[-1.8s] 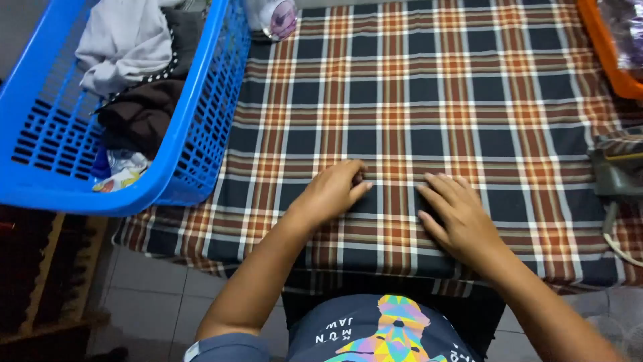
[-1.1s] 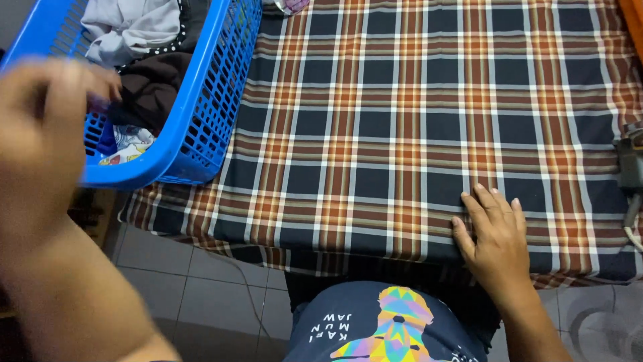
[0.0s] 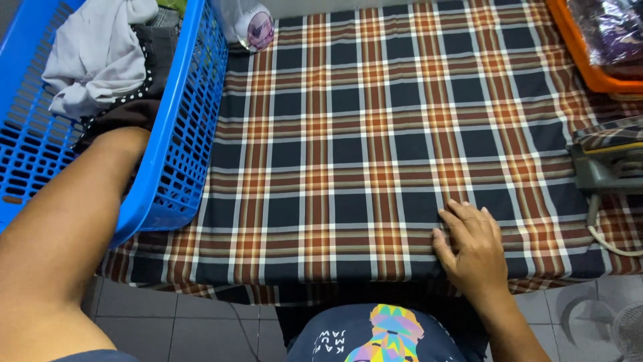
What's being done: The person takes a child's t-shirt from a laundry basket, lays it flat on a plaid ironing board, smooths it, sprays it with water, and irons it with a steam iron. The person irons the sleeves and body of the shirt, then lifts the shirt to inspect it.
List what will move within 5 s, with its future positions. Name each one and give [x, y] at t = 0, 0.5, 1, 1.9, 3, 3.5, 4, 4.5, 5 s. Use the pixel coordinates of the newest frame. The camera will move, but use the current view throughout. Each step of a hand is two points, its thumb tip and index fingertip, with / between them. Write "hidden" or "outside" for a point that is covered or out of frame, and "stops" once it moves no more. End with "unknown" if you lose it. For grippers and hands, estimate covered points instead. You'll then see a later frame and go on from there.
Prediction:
blue and white dinosaur t-shirt: [103, 199] [103, 199] [103, 199] [103, 199] [118, 192] [55, 90] [223, 120] [390, 151] [383, 162]
dark brown garment: [126, 116] [130, 100] [47, 65] [121, 51] stops
left hand: [167, 139]/[165, 147] [111, 108]/[109, 100] [9, 53]/[2, 20] [156, 133]/[136, 132] [145, 180]/[126, 180] outside/[5, 99] unknown
right hand: [434, 230]/[440, 212] [438, 236]/[442, 217] [440, 236]/[443, 216] [442, 237]/[445, 218] [447, 237]/[447, 217] [444, 233]/[446, 214] [436, 237]/[441, 216] [422, 209]/[429, 176] [452, 175]/[447, 156]

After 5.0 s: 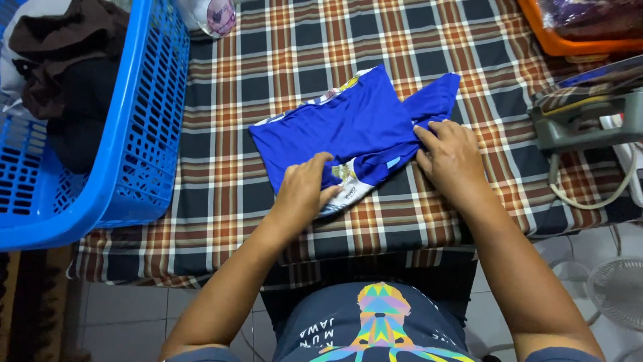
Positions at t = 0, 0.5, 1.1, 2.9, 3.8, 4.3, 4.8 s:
blue and white dinosaur t-shirt: [347, 139] [347, 117] [358, 137] [361, 210] [352, 98] [353, 106] [361, 133]
left hand: [338, 194]/[332, 163] [241, 108]/[238, 83] [188, 116]/[211, 125] [131, 140]/[93, 137] [306, 199]/[304, 163] [279, 182]/[283, 175] [274, 132]/[264, 126]
right hand: [420, 150]/[414, 132] [493, 66]/[488, 77] [535, 119]/[515, 103] unknown

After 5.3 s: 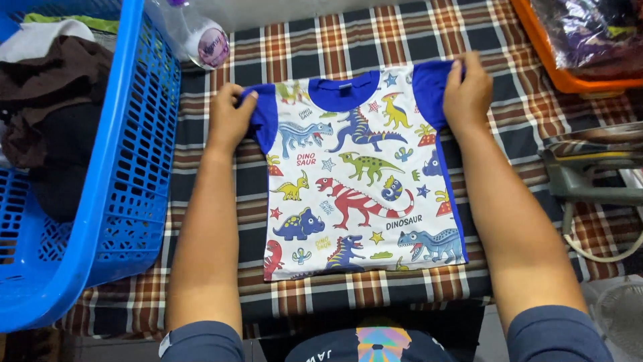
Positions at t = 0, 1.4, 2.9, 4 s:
left hand: [254, 95]/[248, 100] [223, 102]/[224, 100] [294, 93]/[281, 90] [241, 88]/[222, 85]
right hand: [457, 64]/[454, 67] [488, 59]/[484, 65] [402, 63]/[415, 71] [474, 51]/[483, 60]

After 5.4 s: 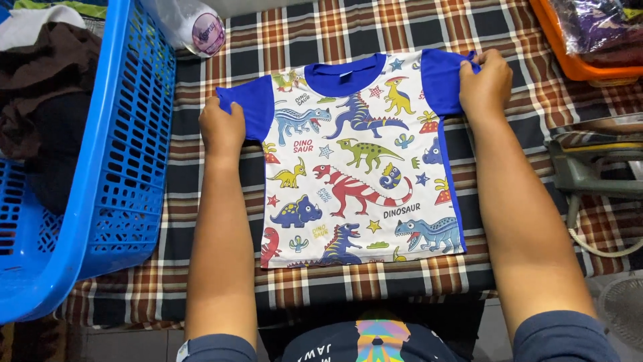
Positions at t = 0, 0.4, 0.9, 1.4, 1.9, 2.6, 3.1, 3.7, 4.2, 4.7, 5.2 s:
left hand: [231, 102]/[226, 103] [227, 104]/[221, 100] [234, 106]/[209, 92] [308, 187]/[285, 156] [347, 271]/[347, 226] [292, 228]/[288, 219] [273, 264]/[274, 253] [333, 236]/[328, 212] [331, 236]/[309, 193] [332, 213]/[306, 176] [344, 168]/[325, 143]
right hand: [466, 59]/[474, 63] [478, 57]/[484, 62] [481, 52]/[491, 48] [377, 196]/[398, 157] [365, 245]/[364, 205] [418, 217]/[420, 203] [453, 248]/[446, 235] [382, 217]/[387, 197] [393, 220]/[405, 177] [382, 208]/[401, 170] [351, 181]/[363, 147]

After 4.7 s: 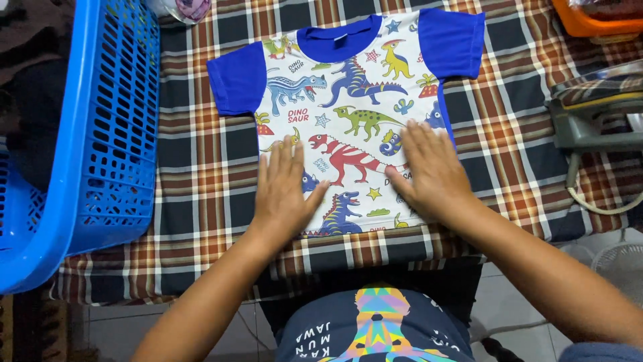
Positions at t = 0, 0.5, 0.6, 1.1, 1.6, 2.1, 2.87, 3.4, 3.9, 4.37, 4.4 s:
left hand: [330, 180]/[302, 144] [341, 134]/[321, 109] [334, 150]/[305, 122] [336, 95]/[307, 67] [297, 72]/[259, 46] [322, 65]/[299, 39] [324, 65]/[295, 37] [326, 66]/[297, 38] [268, 72]/[232, 50] [264, 72]/[214, 56] [264, 72]/[215, 57]
right hand: [381, 174]/[400, 135] [349, 148]/[360, 112] [367, 156]/[385, 118] [356, 84]/[369, 52] [403, 41]/[420, 13] [364, 51]/[373, 21] [368, 44]/[386, 16] [348, 52]/[368, 22] [419, 37]/[441, 9] [432, 33]/[473, 7] [434, 33]/[473, 7]

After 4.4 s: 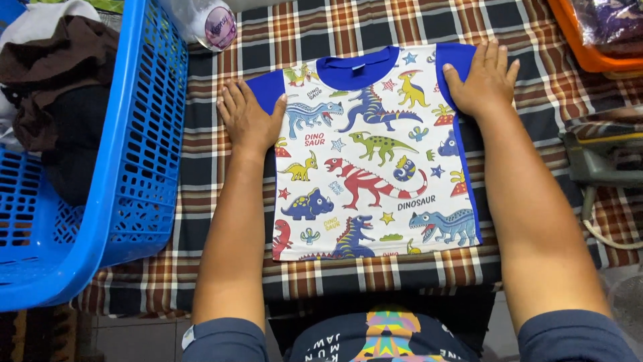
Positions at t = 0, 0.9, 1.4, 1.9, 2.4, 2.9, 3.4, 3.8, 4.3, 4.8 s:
clear spray bottle with purple nozzle: [205, 22] [201, 2] [217, 86] [197, 196] [210, 181] [247, 157] [243, 206] [247, 247] [280, 206] [356, 249]
left hand: [284, 96]/[238, 81] outside [194, 33]/[186, 9] [221, 145]/[208, 133] [233, 126]/[220, 109] [279, 113]/[267, 88] [277, 212]/[264, 178] [284, 245]/[269, 231] [320, 206]/[303, 179] [411, 262]/[408, 221]
right hand: [448, 64]/[486, 40] [456, 115]/[474, 90] [453, 117]/[467, 94] [452, 116]/[465, 97] [453, 117]/[465, 99] [455, 116]/[465, 100] [456, 118]/[467, 101] [483, 139]/[487, 120] [518, 190]/[514, 174] [532, 204]/[525, 194]

